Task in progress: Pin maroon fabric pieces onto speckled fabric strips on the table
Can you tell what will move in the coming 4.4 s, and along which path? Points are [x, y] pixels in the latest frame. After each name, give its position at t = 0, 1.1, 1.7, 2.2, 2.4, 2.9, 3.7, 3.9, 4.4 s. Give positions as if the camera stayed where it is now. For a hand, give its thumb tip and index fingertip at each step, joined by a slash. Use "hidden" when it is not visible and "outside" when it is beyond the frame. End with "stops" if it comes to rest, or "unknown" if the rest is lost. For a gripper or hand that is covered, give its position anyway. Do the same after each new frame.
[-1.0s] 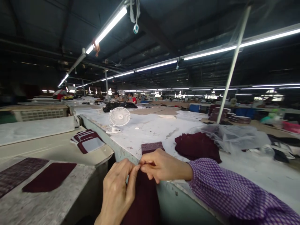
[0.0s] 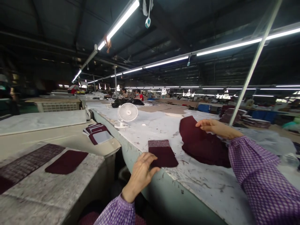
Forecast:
maroon fabric piece: [192, 133] [206, 142] stops
maroon fabric piece: [163, 154] [162, 149] [159, 146] [154, 144] [151, 143] [168, 159] [167, 166] stops
left hand: [160, 167]/[159, 160] [160, 154]/[161, 159] [153, 144]/[154, 148] unknown
right hand: [199, 129]/[197, 129] [172, 152]/[172, 156] [166, 149]/[167, 151] [165, 153]/[163, 152] [163, 140]/[163, 150] [167, 150]/[159, 140] [171, 148]/[169, 149] [171, 149]/[168, 150] [170, 150]/[169, 152]

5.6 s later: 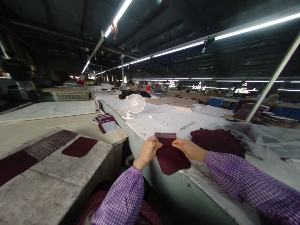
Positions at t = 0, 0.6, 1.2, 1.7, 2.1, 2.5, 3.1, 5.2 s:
maroon fabric piece: [172, 159] [171, 159] [171, 158] [170, 159] [170, 158] [171, 156] [214, 141] [222, 138]
maroon fabric piece: hidden hidden hidden hidden hidden hidden [171, 145] [161, 138]
left hand: [160, 145]/[164, 146] [159, 144]/[162, 147] [154, 145]/[157, 145] [153, 144]/[155, 146] [151, 143]/[156, 143] [153, 145]/[160, 145] [170, 154]/[168, 149] [159, 138]/[159, 144]

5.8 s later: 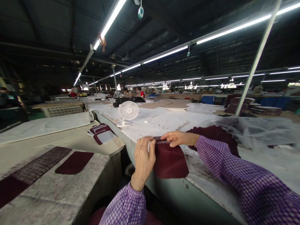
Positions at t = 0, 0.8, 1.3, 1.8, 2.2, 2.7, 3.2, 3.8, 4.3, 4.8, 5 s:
left hand: [154, 142]/[156, 141] [164, 147]/[167, 146] [164, 147]/[168, 147] [164, 146]/[168, 146] [162, 146]/[169, 148] [163, 146]/[169, 148] [163, 147]/[168, 148] [163, 147]/[168, 148] [162, 147]/[170, 148] [163, 147]/[169, 148] [160, 147]/[166, 148]
right hand: [170, 147]/[161, 140] [175, 145]/[171, 144] [174, 145]/[172, 146] [174, 145]/[173, 147] [173, 145]/[172, 147] [173, 145]/[172, 146] [176, 146]/[174, 147] [175, 145]/[169, 147] [177, 146]/[169, 147] [177, 148]/[168, 149] [177, 150]/[168, 150]

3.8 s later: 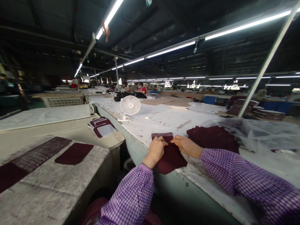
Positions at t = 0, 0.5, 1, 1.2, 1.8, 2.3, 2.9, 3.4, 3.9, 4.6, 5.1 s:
maroon fabric piece: [171, 158] [170, 158] [171, 158] [170, 158] [168, 159] [167, 158] [166, 158] [166, 158] [166, 157] [190, 127] [215, 135]
left hand: [164, 144]/[169, 145] [163, 145]/[171, 145] [164, 145]/[170, 146] [161, 145]/[167, 146] [157, 145]/[161, 147] [152, 145]/[155, 144] [149, 145]/[152, 146] [150, 146]/[152, 149] [144, 143]/[147, 143] [165, 154]/[162, 146] [158, 147]/[161, 149]
right hand: [177, 143]/[170, 144] [178, 144]/[170, 144] [178, 147]/[169, 147] [178, 149]/[169, 148] [174, 147]/[162, 146] [169, 145]/[157, 146] [168, 145]/[156, 146] [168, 144]/[154, 146] [164, 148]/[154, 140] [193, 121]/[189, 117] [191, 130]/[186, 129]

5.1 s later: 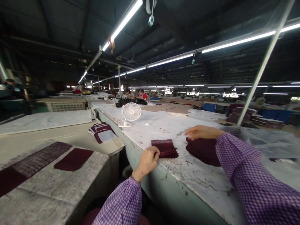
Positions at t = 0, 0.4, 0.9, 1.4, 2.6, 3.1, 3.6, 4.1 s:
maroon fabric piece: [164, 148] [164, 147] [156, 142] [138, 139] [169, 161] [171, 161] stops
left hand: [158, 154]/[160, 156] [163, 152]/[161, 153] [151, 142]/[152, 143] [136, 139]/[137, 141] [162, 144]/[162, 143] [166, 150]/[169, 150] stops
right hand: [189, 137]/[185, 136] [169, 147]/[171, 150] unknown

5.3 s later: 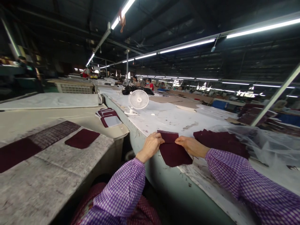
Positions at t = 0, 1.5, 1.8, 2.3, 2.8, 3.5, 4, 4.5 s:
maroon fabric piece: [175, 154] [172, 154] [173, 153] [198, 137] [237, 140] stops
maroon fabric piece: hidden hidden hidden [167, 141] [171, 140] [169, 137] [165, 134] [116, 125]
left hand: [163, 141]/[165, 144] [157, 140]/[159, 143] [155, 138]/[160, 137] [159, 140]/[162, 141] [173, 147]/[173, 150] [164, 133]/[166, 134] [163, 133]/[164, 138] [113, 121]/[112, 127]

